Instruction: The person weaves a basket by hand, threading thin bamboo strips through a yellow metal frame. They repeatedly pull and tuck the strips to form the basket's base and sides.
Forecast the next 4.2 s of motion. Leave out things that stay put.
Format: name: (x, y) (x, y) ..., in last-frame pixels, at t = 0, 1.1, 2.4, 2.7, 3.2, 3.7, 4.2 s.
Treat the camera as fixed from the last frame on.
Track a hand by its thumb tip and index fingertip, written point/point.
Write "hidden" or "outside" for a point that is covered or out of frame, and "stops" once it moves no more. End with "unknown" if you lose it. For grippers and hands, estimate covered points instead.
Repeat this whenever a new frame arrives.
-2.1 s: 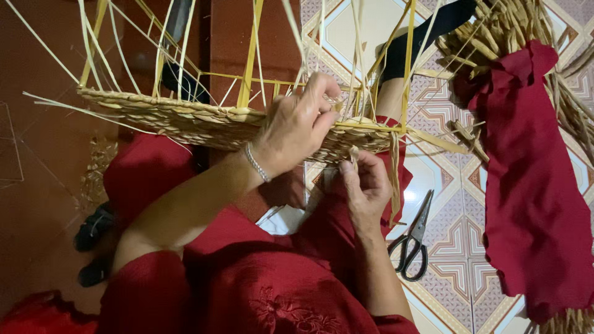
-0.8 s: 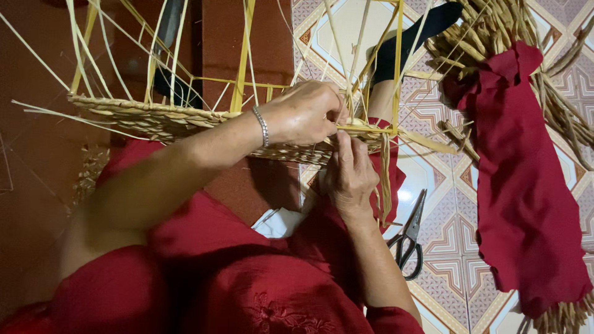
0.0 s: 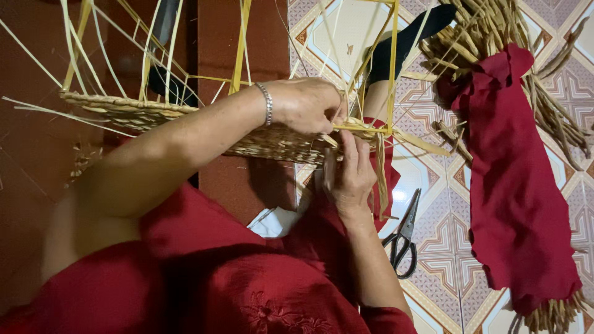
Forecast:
long flat pale weaving strip: (329, 140) (327, 130) (332, 144) (334, 149) (378, 170) (355, 198) (357, 168)
left hand: (329, 132)/(333, 127) (317, 118)/(325, 118) (326, 104)/(331, 102) (322, 121)/(338, 92) (330, 113)/(338, 114) (337, 117)/(352, 113) (339, 104)/(349, 81)
right hand: (333, 148)/(347, 130) (329, 132)/(325, 147) (339, 158)/(343, 153) (341, 164)/(350, 159) (420, 222)/(412, 216) (420, 208)/(402, 212) (368, 182)/(359, 208)

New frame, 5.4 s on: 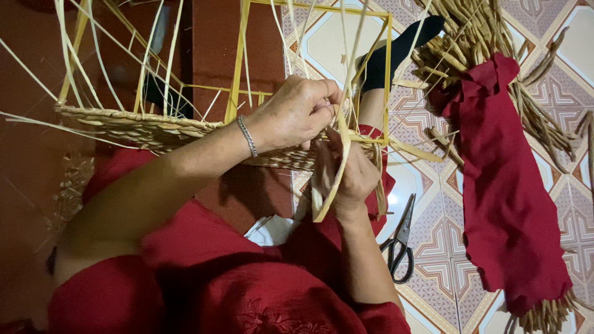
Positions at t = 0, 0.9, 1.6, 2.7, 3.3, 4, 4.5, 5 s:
long flat pale weaving strip: (332, 193) (335, 195) (334, 194) (332, 191) (332, 192) (335, 194) (324, 168) (322, 167)
left hand: (330, 107)/(336, 108) (329, 116)/(335, 118) (337, 102)/(344, 94) (329, 126)/(332, 126) (332, 127)/(334, 125) (324, 129)/(330, 116) (327, 128)/(327, 131) (328, 129)/(327, 130)
right hand: (318, 137)/(330, 127) (333, 145)/(332, 149) (337, 143)/(342, 148) (336, 142)/(346, 142) (337, 142)/(347, 141) (331, 161)/(340, 160) (310, 197)/(311, 180) (295, 197)/(301, 196)

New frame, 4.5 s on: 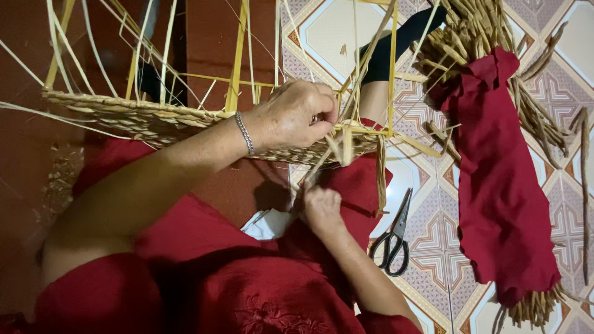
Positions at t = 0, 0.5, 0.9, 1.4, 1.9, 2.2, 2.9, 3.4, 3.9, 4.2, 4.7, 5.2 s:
long flat pale weaving strip: (321, 161) (320, 160) (330, 155) (330, 177) (371, 213) (429, 208) (362, 172) (352, 164) (360, 168) (353, 168) (354, 172) (356, 172)
left hand: (326, 121)/(326, 124) (328, 122)/(327, 123) (327, 135)/(321, 125) (332, 129)/(324, 123) (340, 128)/(334, 124) (315, 94)/(329, 85) (338, 113)/(347, 90) (339, 108)/(333, 112) (343, 105)/(352, 105) (344, 109)/(357, 107) (345, 119)/(344, 116) (348, 131)/(358, 117)
right hand: (307, 191)/(308, 173) (292, 190)/(299, 189) (326, 160)/(330, 151) (332, 158)/(334, 162) (374, 201)/(370, 195) (443, 225)/(421, 203) (373, 182)/(365, 194) (363, 141)/(353, 157) (356, 159)/(363, 142) (345, 159)/(357, 135) (347, 153)/(361, 134) (347, 143)/(362, 139)

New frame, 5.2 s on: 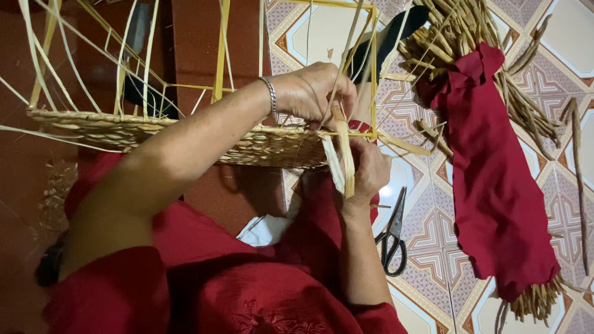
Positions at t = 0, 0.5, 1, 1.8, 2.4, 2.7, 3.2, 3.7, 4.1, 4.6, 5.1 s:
long flat pale weaving strip: (347, 174) (348, 158) (357, 168) (358, 154) (355, 162) (353, 166) (389, 209) (369, 178) (367, 166) (355, 166) (341, 161)
left hand: (337, 134)/(346, 120) (328, 128)/(349, 134) (328, 150)/(342, 124) (344, 134)/(335, 132) (341, 129)/(334, 127) (342, 143)/(336, 133) (315, 124)/(339, 119) (337, 100)/(351, 89) (352, 130)/(360, 116) (350, 98)/(356, 104) (338, 121)/(345, 104)
right hand: (336, 146)/(351, 142) (361, 186)/(367, 191) (377, 196)/(394, 196) (366, 158)/(371, 169) (363, 173)/(369, 180) (362, 178)/(370, 189) (405, 212)/(396, 206) (377, 189)/(373, 209) (386, 170)/(374, 190) (354, 167)/(351, 142) (346, 156)/(352, 134)

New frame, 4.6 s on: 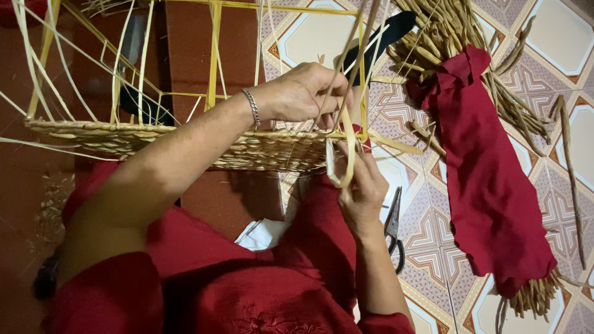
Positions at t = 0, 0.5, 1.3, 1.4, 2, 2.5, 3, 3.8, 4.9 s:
long flat pale weaving strip: (348, 167) (335, 163) (335, 163) (330, 164) (340, 162) (338, 166) (328, 168) (347, 169) (348, 162)
left hand: (341, 101)/(347, 106) (331, 124)/(337, 107) (330, 131)/(345, 118) (331, 131)/(341, 120) (297, 149)/(337, 111) (335, 145)/(340, 96) (335, 150)/(337, 128) (333, 140)/(330, 138) (339, 129)/(347, 113)
right hand: (347, 168)/(344, 143) (339, 157)/(344, 136) (334, 149)/(343, 139) (337, 145)/(343, 139) (351, 180)/(357, 185) (339, 188)/(344, 190) (330, 195)/(349, 169) (358, 188)/(355, 193) (360, 147)/(353, 171)

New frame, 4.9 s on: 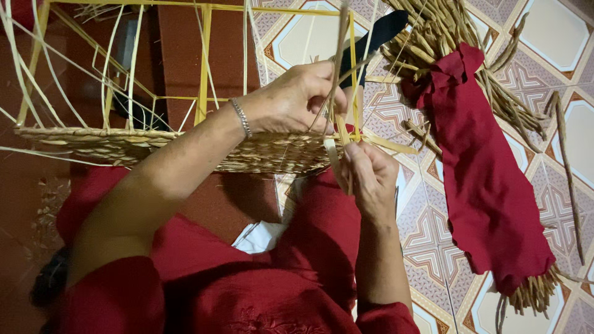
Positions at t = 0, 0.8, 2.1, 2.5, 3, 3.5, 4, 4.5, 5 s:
long flat pale weaving strip: (343, 162) (347, 157) (330, 156) (328, 156) (338, 159) (339, 161) (342, 144) (353, 169) (350, 173)
left hand: (333, 130)/(341, 113) (348, 129)/(349, 119) (341, 135)/(348, 130) (347, 138)/(349, 137) (335, 148)/(354, 132) (334, 151)/(350, 140) (334, 131)/(348, 137) (330, 158)/(344, 137) (338, 137)/(343, 134)
right hand: (354, 147)/(349, 172) (364, 149)/(371, 149) (340, 148)/(347, 144) (338, 151)/(344, 154) (351, 182)/(359, 186) (348, 187)/(358, 190) (343, 164)/(353, 162) (364, 185)/(365, 190) (361, 200)/(362, 209)

